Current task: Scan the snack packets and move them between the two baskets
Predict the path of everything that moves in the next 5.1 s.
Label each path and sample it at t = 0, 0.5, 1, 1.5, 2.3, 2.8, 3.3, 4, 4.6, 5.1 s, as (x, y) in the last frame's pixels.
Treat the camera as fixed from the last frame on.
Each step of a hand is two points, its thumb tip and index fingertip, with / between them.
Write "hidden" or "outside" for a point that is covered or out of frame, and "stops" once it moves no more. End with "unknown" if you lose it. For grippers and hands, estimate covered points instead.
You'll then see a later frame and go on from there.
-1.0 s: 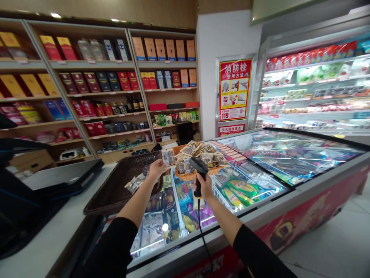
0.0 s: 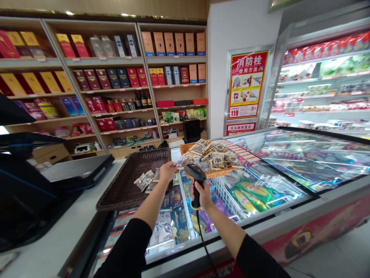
black corded barcode scanner: (197, 176) (198, 177) (208, 173) (228, 167) (199, 177) (196, 177) (207, 176) (215, 174) (199, 177) (199, 177)
small beige snack packet: (182, 162) (182, 162) (165, 167) hidden hidden hidden hidden hidden hidden hidden
small beige snack packet: hidden hidden hidden (196, 154) (179, 158) (180, 162) (166, 160) (161, 173) hidden hidden
small beige snack packet: hidden hidden hidden hidden hidden hidden hidden (195, 160) (182, 160) (183, 161)
left hand: (178, 167)/(177, 167) (178, 167)/(177, 167) (161, 170)/(163, 166) (199, 164)/(200, 159) (180, 159)/(178, 158) (182, 160)/(180, 157) (164, 160)/(161, 155) (195, 165)/(191, 168) (181, 163)/(179, 162) (181, 163)/(179, 162)
right hand: (195, 181)/(193, 185) (195, 182)/(193, 187) (204, 176)/(204, 182) (225, 170)/(223, 175) (198, 180)/(199, 186) (195, 185)/(196, 189) (203, 179)/(205, 184) (213, 177)/(211, 181) (197, 184)/(198, 188) (196, 184)/(199, 189)

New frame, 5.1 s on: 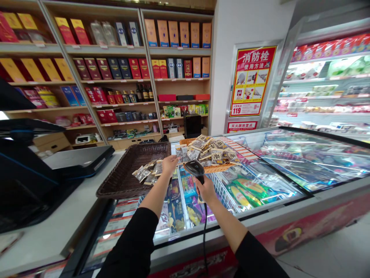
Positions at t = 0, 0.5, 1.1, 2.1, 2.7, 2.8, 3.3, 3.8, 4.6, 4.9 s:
black corded barcode scanner: (197, 171) (203, 172) (216, 168) (214, 169) (197, 173) (197, 173) (196, 173) (196, 173) (206, 172) (204, 173)
small beige snack packet: (182, 155) (164, 156) (154, 172) (154, 172) hidden hidden hidden hidden hidden hidden
small beige snack packet: hidden hidden hidden (194, 155) (181, 156) (181, 157) (181, 157) (181, 158) (160, 162) (161, 167)
left hand: (180, 158)/(178, 157) (161, 157)/(160, 155) (186, 161)/(181, 154) (190, 156)/(187, 155) (178, 155)/(176, 154) (179, 155)/(176, 154) (179, 156)/(176, 154) (179, 156)/(176, 154) (155, 157)/(155, 153) (156, 166)/(158, 161)
right hand: (194, 178)/(196, 183) (202, 175)/(202, 180) (214, 170)/(214, 175) (212, 171)/(211, 175) (196, 179)/(197, 183) (194, 179)/(196, 184) (193, 180)/(196, 185) (194, 180)/(195, 185) (203, 175)/(204, 181) (203, 174)/(202, 180)

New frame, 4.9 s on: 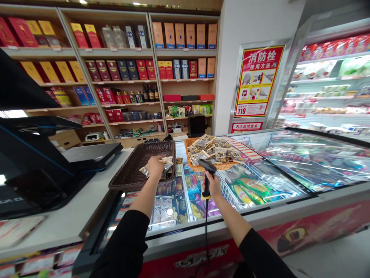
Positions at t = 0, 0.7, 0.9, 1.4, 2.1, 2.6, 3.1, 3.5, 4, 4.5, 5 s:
black corded barcode scanner: (208, 169) (216, 167) (214, 165) (193, 166) (193, 168) (197, 166) (204, 161) (208, 159) (198, 164) (194, 167) (196, 166)
small beige snack packet: hidden (199, 155) (191, 151) (175, 153) (174, 152) (166, 161) (165, 160) (165, 160) hidden hidden hidden
small beige snack packet: hidden hidden hidden hidden hidden hidden hidden (194, 149) (179, 152) (177, 153) (169, 152)
left hand: (162, 162)/(164, 157) (200, 161)/(197, 157) (191, 153)/(188, 155) (177, 154)/(175, 152) (173, 153)/(173, 151) (163, 159)/(161, 157) (192, 154)/(194, 149) (191, 154)/(192, 153) (175, 150)/(176, 149) (174, 150)/(175, 149) (164, 149)/(163, 144)
right hand: (206, 171)/(206, 176) (214, 168)/(212, 172) (211, 168)/(210, 173) (191, 172)/(191, 175) (190, 173)/(190, 176) (194, 169)/(193, 171) (202, 163)/(201, 168) (205, 161)/(203, 164) (195, 167)/(195, 172) (192, 172)/(195, 177) (193, 171)/(195, 176)

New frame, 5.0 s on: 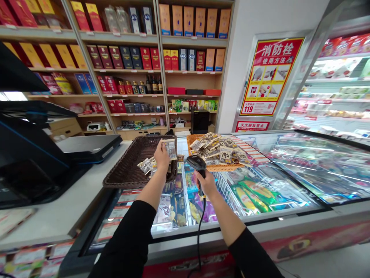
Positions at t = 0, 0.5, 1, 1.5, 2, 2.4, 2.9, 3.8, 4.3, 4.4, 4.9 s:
black corded barcode scanner: (198, 166) (203, 163) (212, 160) (204, 161) (198, 165) (198, 165) (201, 165) (214, 159) (196, 166) (197, 164) (199, 164)
small beige snack packet: hidden hidden (195, 144) (184, 142) (183, 146) (183, 145) (169, 152) (167, 151) hidden hidden hidden
small beige snack packet: hidden hidden hidden hidden hidden hidden hidden (194, 144) (177, 151) (181, 152) (182, 156)
left hand: (164, 145)/(164, 140) (169, 148)/(168, 140) (197, 145)/(191, 143) (191, 144)/(188, 143) (185, 147)/(183, 144) (184, 147)/(182, 143) (166, 151)/(165, 144) (194, 144)/(196, 140) (178, 147)/(176, 147) (182, 153)/(180, 150) (182, 159)/(183, 156)
right hand: (195, 171)/(197, 176) (201, 166)/(200, 171) (210, 161)/(206, 164) (200, 165)/(199, 169) (195, 171)/(196, 175) (195, 171)/(196, 175) (198, 168)/(199, 174) (211, 161)/(209, 167) (194, 172)/(193, 174) (195, 171)/(193, 173) (197, 169)/(197, 175)

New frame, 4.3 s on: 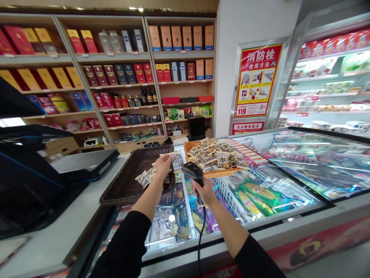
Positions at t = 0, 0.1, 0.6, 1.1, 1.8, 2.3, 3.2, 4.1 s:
black corded barcode scanner: (194, 174) (195, 172) (198, 172) (199, 171) (199, 170) (199, 171) (220, 161) (195, 171)
small beige snack packet: (175, 160) (179, 161) (180, 164) (179, 160) (181, 158) (181, 158) (163, 162) hidden
left hand: (175, 156)/(174, 156) (180, 162)/(178, 159) (181, 168)/(182, 164) (178, 160)/(177, 156) (180, 163)/(179, 164) (180, 163)/(179, 163) (191, 153)/(196, 148) (178, 154)/(177, 154)
right hand: (193, 180)/(192, 182) (194, 179)/(193, 182) (195, 177)/(197, 183) (196, 177)/(197, 185) (197, 178)/(196, 190) (196, 178)/(195, 187) (218, 163)/(215, 164) (193, 177)/(195, 182)

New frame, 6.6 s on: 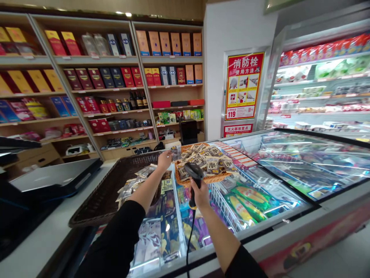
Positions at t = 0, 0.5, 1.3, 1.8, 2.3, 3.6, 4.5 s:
black corded barcode scanner: (195, 175) (183, 184) (185, 184) (207, 172) (211, 171) (179, 185) (200, 176)
small beige snack packet: (175, 153) (166, 163) (147, 166) (148, 174) (148, 174) hidden hidden
small beige snack packet: hidden hidden hidden hidden (198, 157) (157, 169) (147, 174)
left hand: (173, 154)/(174, 152) (164, 166)/(163, 167) (145, 170)/(143, 163) (182, 164)/(186, 162) (203, 161)/(198, 158) (164, 167)/(160, 167) (178, 173)/(180, 170)
right hand: (191, 178)/(190, 183) (182, 190)/(185, 196) (182, 189)/(186, 195) (203, 175)/(203, 181) (208, 173)/(206, 180) (177, 195)/(179, 196) (196, 179)/(197, 185)

